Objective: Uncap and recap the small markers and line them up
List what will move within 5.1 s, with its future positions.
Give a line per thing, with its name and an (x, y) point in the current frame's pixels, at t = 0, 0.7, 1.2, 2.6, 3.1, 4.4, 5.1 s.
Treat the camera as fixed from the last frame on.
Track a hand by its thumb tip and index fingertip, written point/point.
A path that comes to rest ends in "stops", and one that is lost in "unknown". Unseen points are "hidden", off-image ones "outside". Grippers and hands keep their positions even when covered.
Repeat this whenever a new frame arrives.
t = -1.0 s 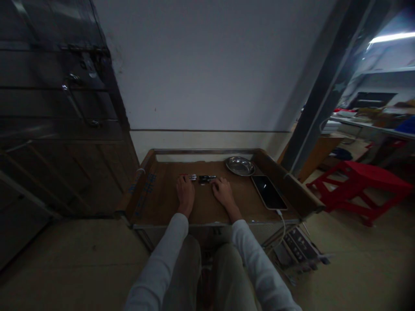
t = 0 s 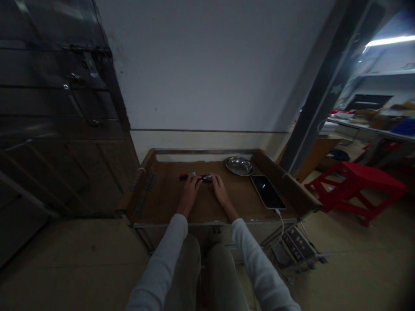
small black marker: (185, 178) (185, 178) (185, 178) (189, 176) (198, 174) (208, 185) (206, 184)
small black marker: (199, 178) (203, 180) (206, 190) (207, 181) stops
left hand: (200, 181)/(202, 178) (195, 179)/(194, 174) (199, 192)/(201, 191) (185, 180)/(185, 177) (195, 179)/(195, 176) (203, 189)/(203, 188) (204, 189)/(205, 189)
right hand: (212, 177)/(208, 175) (213, 181)/(212, 179) (214, 179)/(215, 177) (209, 188)/(205, 186) (216, 178)/(212, 177) (218, 180)/(220, 178) (209, 189)/(207, 187)

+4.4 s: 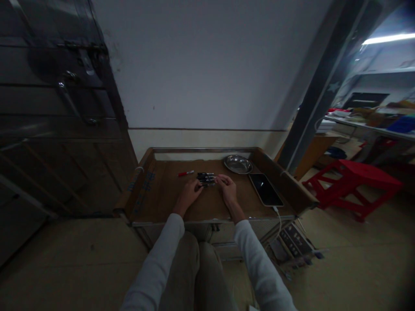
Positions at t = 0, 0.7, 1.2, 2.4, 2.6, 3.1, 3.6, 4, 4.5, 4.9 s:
small red marker: (186, 174) (186, 174) (186, 174) (207, 178) (206, 176) (203, 187) stops
left hand: (201, 187)/(202, 186) (202, 187)/(204, 188) (200, 183)/(201, 183) (207, 180)/(205, 170) (202, 173)/(199, 165) (201, 188)/(199, 187) (201, 187)/(203, 185) (201, 187)/(203, 186) (187, 181)/(187, 175) (187, 180)/(188, 173)
right hand: (217, 178)/(218, 176) (208, 188)/(205, 186) (210, 183)/(209, 181) (214, 179)/(210, 178) (214, 180)/(209, 178) (212, 180)/(210, 175) (208, 191)/(207, 187) (211, 186)/(211, 186) (220, 184)/(219, 177) (220, 182)/(218, 174)

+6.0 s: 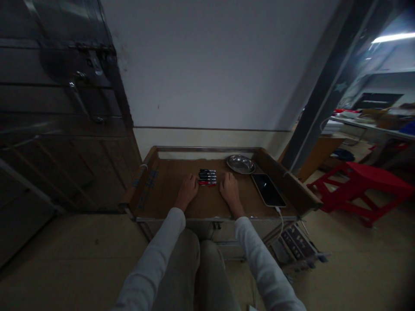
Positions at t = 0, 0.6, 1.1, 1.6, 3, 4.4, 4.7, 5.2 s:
small red marker: (207, 183) (208, 182) (208, 180) (208, 182) (186, 174) stops
small black marker: (207, 179) (207, 179) (207, 179) (207, 179) (208, 178) (209, 175) (207, 176) (192, 174)
left hand: (196, 182)/(199, 180) (204, 185)/(203, 185) (207, 183)/(207, 182) (209, 187)/(209, 182) (202, 180)/(204, 179) (207, 177)/(209, 174) (205, 178)/(206, 174) (191, 177)/(192, 175)
right hand: (223, 182)/(221, 177) (214, 187)/(214, 185) (211, 181)/(209, 181) (219, 179)/(217, 178) (214, 183)/(213, 180) (220, 178)/(219, 177) (220, 177)/(219, 175) (214, 182)/(210, 171)

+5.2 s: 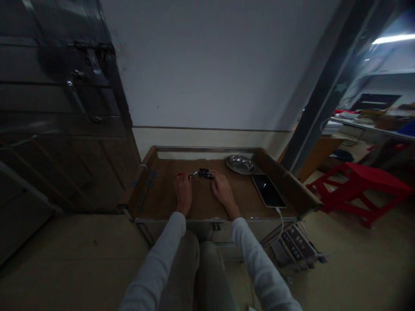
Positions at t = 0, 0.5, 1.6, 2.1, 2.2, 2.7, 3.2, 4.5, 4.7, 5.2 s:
small black marker: (206, 176) (206, 176) (207, 177) (206, 177) (207, 177) (210, 176) (207, 175) (184, 179) stops
left hand: (191, 178)/(191, 175) (185, 179)/(188, 177) (203, 179)/(204, 179) (205, 180)/(206, 179) (206, 180)/(207, 178) (212, 176)/(212, 176) (207, 178)/(207, 175) (203, 181)/(203, 182) (204, 179)/(205, 179) (205, 178)/(206, 179)
right hand: (214, 182)/(209, 172) (214, 182)/(211, 177) (213, 180)/(211, 179) (211, 181)/(208, 178) (212, 181)/(209, 179) (220, 177)/(219, 175) (215, 179)/(213, 172) (214, 180)/(214, 178) stops

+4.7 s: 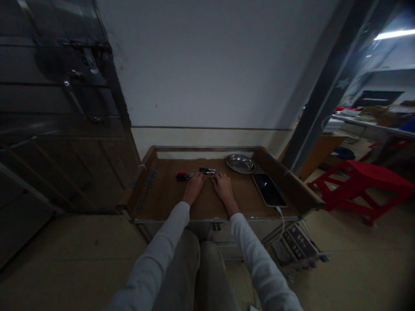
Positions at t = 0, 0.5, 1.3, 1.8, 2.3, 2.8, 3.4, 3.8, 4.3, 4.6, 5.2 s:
small black marker: (207, 173) (208, 174) (209, 174) (204, 179) (188, 179) (184, 180) stops
small black marker: (207, 169) (207, 169) (207, 169) (207, 169) (207, 169) (207, 169) (207, 169) (207, 169) (208, 170) (209, 175) (197, 178)
left hand: (204, 178)/(205, 179) (205, 178)/(206, 178) (209, 180)/(212, 174) (205, 182)/(205, 180) (190, 181)/(189, 178) (200, 180)/(199, 176) (204, 176)/(205, 174) (203, 176)/(205, 174) (207, 173)/(211, 167) (212, 181)/(214, 178) (200, 179)/(202, 175)
right hand: (214, 179)/(213, 179) (214, 179)/(212, 178) (217, 176)/(216, 176) (213, 180)/(212, 179) (210, 178)/(207, 172) (213, 176)/(209, 171) (213, 175)/(213, 175) (213, 176)/(211, 176) (217, 175)/(216, 175) (218, 176)/(216, 175) (210, 183)/(204, 170)

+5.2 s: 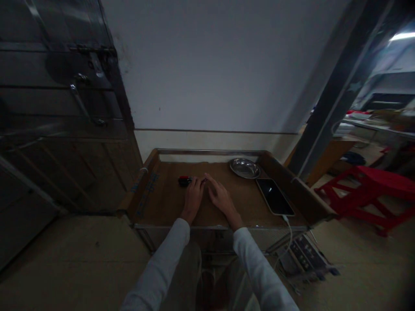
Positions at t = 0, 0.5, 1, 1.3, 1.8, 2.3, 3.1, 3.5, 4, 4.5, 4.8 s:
small black marker: (200, 182) (189, 185) (187, 187) (187, 187) (187, 187) (189, 187) (209, 178) (205, 172) (204, 179) stops
left hand: (203, 184)/(205, 179) (191, 189)/(193, 185) (206, 194)/(209, 194) (205, 194)/(210, 194) (205, 195)/(209, 195) (183, 189)/(184, 184) (210, 175)/(209, 168) (200, 168)/(200, 165) (204, 176)/(204, 178) (208, 186)/(208, 184) (204, 182)/(203, 181)
right hand: (212, 188)/(207, 175) (218, 190)/(216, 183) (219, 193)/(218, 185) (219, 193)/(218, 185) (219, 193)/(218, 185) (219, 193)/(218, 185) (212, 178)/(209, 179) (214, 178)/(212, 177) (210, 184)/(206, 180) (212, 185)/(209, 186) (214, 182)/(210, 183)

